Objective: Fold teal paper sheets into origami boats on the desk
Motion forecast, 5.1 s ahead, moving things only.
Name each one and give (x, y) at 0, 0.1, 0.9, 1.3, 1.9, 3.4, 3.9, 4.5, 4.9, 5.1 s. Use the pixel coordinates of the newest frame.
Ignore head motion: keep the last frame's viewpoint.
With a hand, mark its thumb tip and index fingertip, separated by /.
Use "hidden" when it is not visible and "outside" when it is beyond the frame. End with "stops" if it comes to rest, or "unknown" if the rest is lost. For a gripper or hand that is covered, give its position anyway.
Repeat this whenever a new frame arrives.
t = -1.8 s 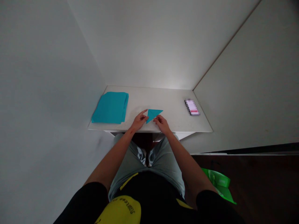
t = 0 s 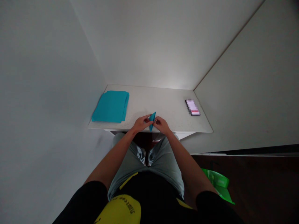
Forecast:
teal paper boat: (152, 120) (152, 120) (152, 118) (152, 118) (152, 120) (152, 118) (159, 114) (186, 97) (182, 98) (179, 98)
left hand: (153, 123)/(152, 116) (152, 123)/(152, 116) (146, 117)/(150, 115) (150, 121)/(149, 115) (148, 115)/(149, 117) (146, 119)/(145, 113) (144, 118)/(140, 110) (145, 119)/(143, 113) (145, 119)/(142, 111) (145, 119)/(141, 111)
right hand: (153, 123)/(155, 123) (153, 124)/(155, 124) (157, 118)/(155, 116) (154, 120)/(155, 116) (157, 116)/(158, 119) (158, 120)/(158, 114) (167, 120)/(166, 119) (192, 102)/(190, 102) (188, 97)/(190, 96) (178, 100)/(179, 98)

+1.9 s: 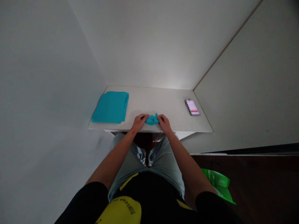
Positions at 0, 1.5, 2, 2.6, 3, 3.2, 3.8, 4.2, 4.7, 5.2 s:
teal paper boat: (152, 120) (152, 118) (159, 115) (186, 97) (182, 98) (178, 98) (182, 100) stops
teal paper sheet: (110, 108) (110, 108) (110, 108) (110, 108) (110, 108) (110, 108) (111, 106) (116, 106) (137, 115) (142, 119)
left hand: (148, 115)/(149, 117) (146, 120)/(145, 114) (144, 119)/(140, 111) (145, 120)/(143, 113) (145, 120)/(142, 111) (145, 120)/(141, 111) (124, 120)/(113, 110) (116, 120)/(117, 115) (121, 115)/(121, 114) (130, 124)/(127, 123)
right hand: (157, 116)/(158, 120) (157, 120)/(158, 114) (166, 120)/(166, 119) (192, 102)/(190, 102) (187, 97)/(189, 96) (178, 100)/(178, 98) (158, 112)/(160, 109) (158, 112)/(159, 111) (162, 110)/(162, 108) (153, 117)/(151, 115)

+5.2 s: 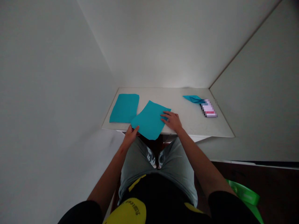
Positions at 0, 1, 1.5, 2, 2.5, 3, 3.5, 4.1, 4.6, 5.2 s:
teal paper sheet: (151, 120) (159, 114) (160, 120) (159, 119) (159, 120) (154, 121) (154, 121) (152, 122) (157, 123) (157, 124)
left hand: (139, 125)/(137, 124) (157, 119)/(154, 112) (152, 119)/(158, 119) (154, 122)/(159, 119) (156, 123)/(156, 115) (158, 126)/(157, 115) (158, 126)/(153, 113) (150, 116)/(146, 111) (159, 128)/(157, 118) (156, 131)/(155, 121)
right hand: (162, 118)/(160, 116) (174, 111)/(172, 107) (163, 118)/(164, 112) (165, 115)/(168, 109) (166, 115)/(167, 109) (159, 124)/(156, 117) (157, 128)/(157, 118) (158, 132)/(159, 120) (158, 132)/(159, 120) (160, 133)/(158, 123)

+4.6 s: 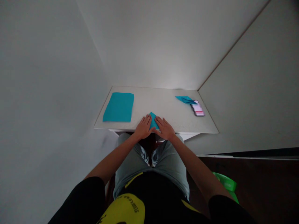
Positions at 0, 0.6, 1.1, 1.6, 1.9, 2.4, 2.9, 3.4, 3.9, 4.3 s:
teal paper sheet: (153, 121) (152, 123) (151, 123) (153, 125) (153, 122) (153, 124) (154, 122) (153, 127) stops
left hand: (154, 126)/(152, 117) (151, 130)/(150, 120) (146, 131)/(149, 124) (146, 125)/(151, 122) (152, 134)/(152, 123) (144, 130)/(147, 127) (143, 119)/(143, 116) (141, 131)/(144, 126) (142, 128)/(143, 128) (143, 127)/(143, 118)
right hand: (153, 130)/(154, 119) (155, 131)/(154, 121) (156, 130)/(153, 123) (159, 123)/(155, 118) (155, 132)/(153, 123) (161, 130)/(160, 127) (165, 119)/(165, 115) (165, 132)/(162, 126) (163, 128)/(163, 127) (162, 126)/(161, 119)

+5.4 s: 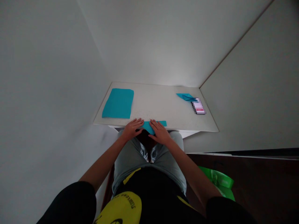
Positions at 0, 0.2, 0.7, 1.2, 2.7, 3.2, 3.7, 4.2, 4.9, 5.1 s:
teal paper sheet: (149, 126) (151, 127) (152, 117) (152, 117) (156, 121) (161, 116) (156, 115) (157, 115) (157, 120) (157, 121)
left hand: (142, 129)/(145, 124) (142, 128)/(145, 124) (142, 119)/(141, 118) (143, 122)/(143, 121) (149, 124)/(153, 119) (153, 120)/(158, 116) (154, 117)/(154, 112) (151, 113)/(152, 108) (150, 120)/(152, 119) (152, 120)/(153, 119)
right hand: (150, 135)/(148, 122) (155, 135)/(156, 121) (162, 121)/(161, 121) (160, 123)/(160, 121) (160, 127)/(160, 122) (161, 120)/(167, 113) (158, 118)/(158, 111) (163, 116)/(161, 110) (162, 123)/(161, 121) (162, 121)/(162, 121)

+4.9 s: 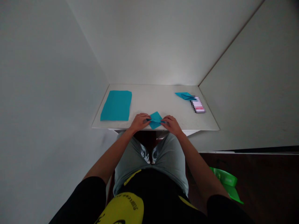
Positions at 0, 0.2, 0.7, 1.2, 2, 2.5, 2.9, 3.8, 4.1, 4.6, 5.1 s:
left hand: (149, 121)/(151, 119) (151, 121)/(152, 120) (152, 128)/(156, 123) (153, 131)/(157, 122) (152, 129)/(152, 119) (149, 123)/(150, 121) (149, 120)/(150, 115) (154, 118)/(152, 119) (153, 117)/(151, 115) (150, 114)/(151, 117) (151, 113)/(149, 116)
right hand: (161, 123)/(160, 121) (161, 121)/(161, 121) (160, 128)/(158, 122) (160, 128)/(157, 121) (158, 131)/(158, 119) (161, 124)/(159, 120) (162, 122)/(160, 116) (162, 117)/(161, 117) (161, 117)/(162, 115) (163, 117)/(162, 119) (164, 115)/(167, 111)

